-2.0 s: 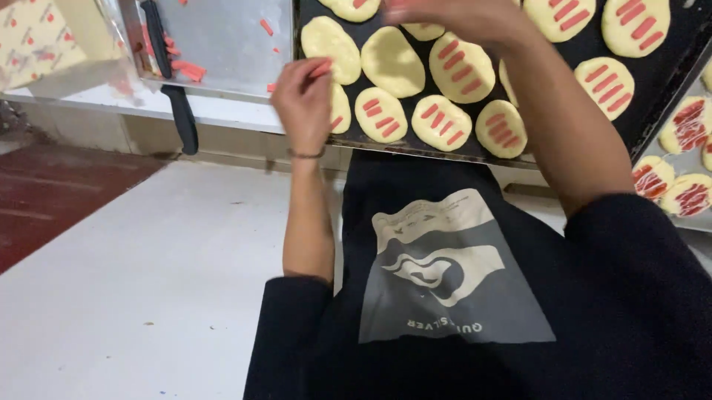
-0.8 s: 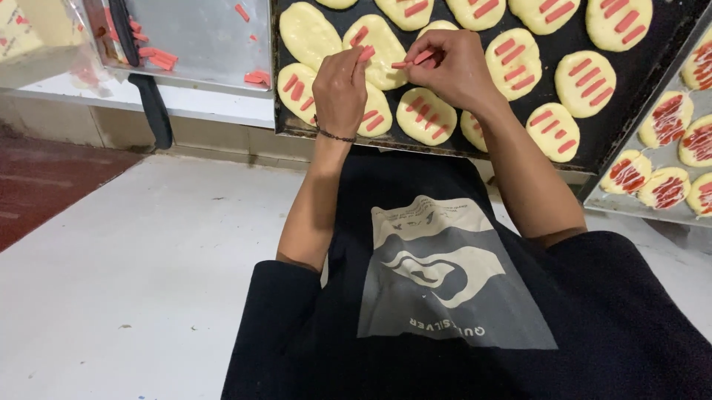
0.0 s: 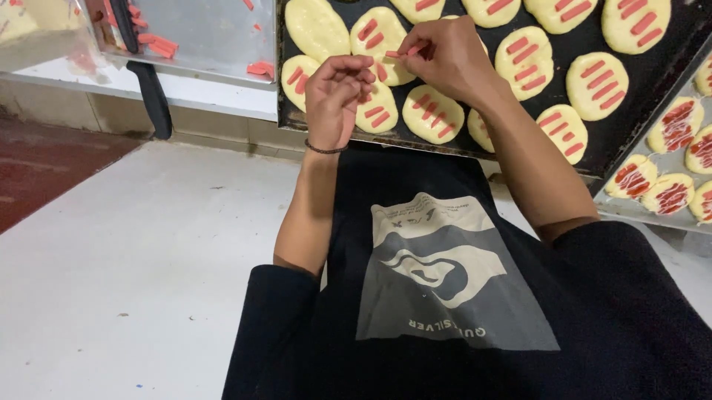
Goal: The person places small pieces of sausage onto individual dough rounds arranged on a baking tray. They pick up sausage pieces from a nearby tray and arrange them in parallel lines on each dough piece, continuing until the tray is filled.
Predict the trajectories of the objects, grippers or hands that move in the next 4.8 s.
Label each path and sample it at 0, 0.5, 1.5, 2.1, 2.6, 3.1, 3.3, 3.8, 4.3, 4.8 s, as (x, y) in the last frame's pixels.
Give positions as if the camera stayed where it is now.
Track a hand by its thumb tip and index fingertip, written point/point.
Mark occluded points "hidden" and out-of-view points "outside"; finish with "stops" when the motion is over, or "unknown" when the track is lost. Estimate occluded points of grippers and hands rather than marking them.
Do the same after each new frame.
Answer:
small black-handled knife: (122, 20) (122, 20) (122, 20) (122, 20) (122, 20) (122, 20) (122, 20) (122, 20) (122, 20) outside
pink sausage strip: (380, 71) (371, 71) (321, 85) (380, 51) stops
pink sausage strip: hidden hidden hidden hidden hidden (346, 62) (309, 8) (303, 10) (297, 12) (297, 12)
left hand: (358, 83)/(362, 66) (369, 66)/(356, 59) (315, 91)/(312, 92) (365, 67)/(363, 65) (390, 63)/(397, 63) (342, 66)/(344, 65) (303, 14)/(306, 16) (226, 77)/(232, 67) (111, 64)/(101, 50) (126, 42)/(103, 37)
right hand: (401, 54)/(402, 56) (392, 47)/(393, 44) (375, 26)/(376, 36) (444, 40)/(436, 38) (451, 93)/(450, 50) (390, 100)/(396, 41) (402, 91)/(394, 51) (279, 24)/outside (244, 47)/(245, 17) (163, 1)/outside

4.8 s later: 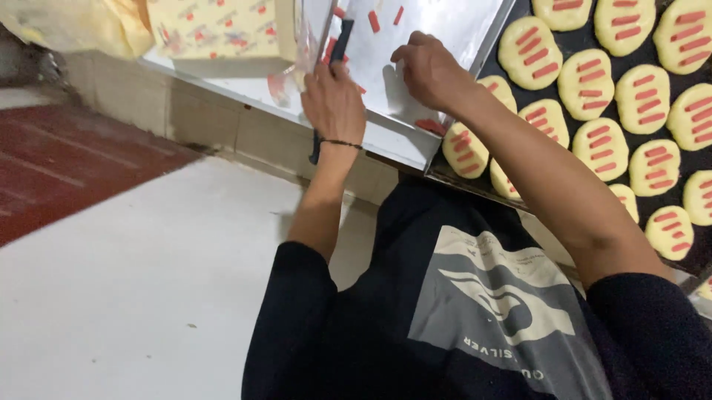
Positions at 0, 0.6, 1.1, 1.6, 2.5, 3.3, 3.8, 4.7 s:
small black-handled knife: (344, 31) (386, 31) (413, 30) stops
pink sausage strip: hidden hidden hidden hidden (412, 69) (487, 103) stops
left hand: (351, 86)/(340, 79) (381, 68)/(381, 69) (351, 79)/(353, 71) (364, 96)/(360, 77) (442, 76)/(437, 72) (510, 114)/(510, 114) (481, 134)/(482, 127) (491, 136)/(489, 131)
right hand: (412, 66)/(395, 59) (411, 48)/(397, 36) (351, 83)/(361, 68) (372, 94)/(379, 89) (517, 156)/(511, 149) (555, 199)/(557, 192) (511, 118)/(508, 118) (626, 172)/(636, 169)

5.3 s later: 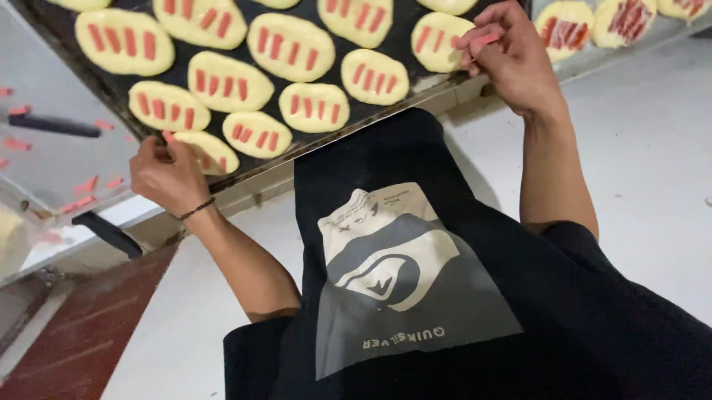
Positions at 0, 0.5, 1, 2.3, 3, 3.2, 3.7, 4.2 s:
pink sausage strip: (486, 39) (483, 47) (466, 37) hidden hidden hidden hidden hidden
left hand: (163, 140)/(171, 155) (160, 152)/(157, 149) (165, 159)/(164, 160) (17, 280)/(12, 276) (71, 255)/(41, 255) (64, 254)/(38, 253) (75, 242)/(66, 244) (109, 260)/(104, 259)
right hand: (472, 43)/(476, 23) (466, 58)/(475, 45) (468, 40)/(473, 47) (77, 230)/(73, 227) (87, 210)/(85, 199) (161, 198)/(159, 191) (345, 186)/(347, 178) (413, 195)/(418, 170)

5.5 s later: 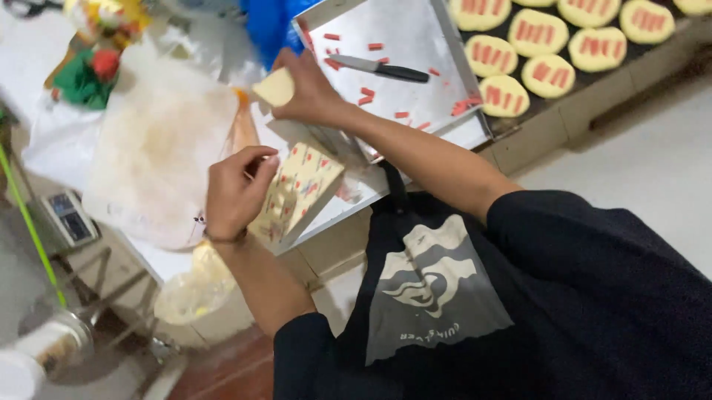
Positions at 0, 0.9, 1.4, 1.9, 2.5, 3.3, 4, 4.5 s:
pale yellow cheese chunk: (274, 87) outside outside outside outside outside outside outside
flat metal hand grater: hidden (269, 85) outside outside outside outside stops
left hand: (271, 153)/(275, 155) (367, 94)/(370, 100) outside outside outside outside outside outside
right hand: (277, 113)/(278, 71) outside outside outside outside outside outside outside

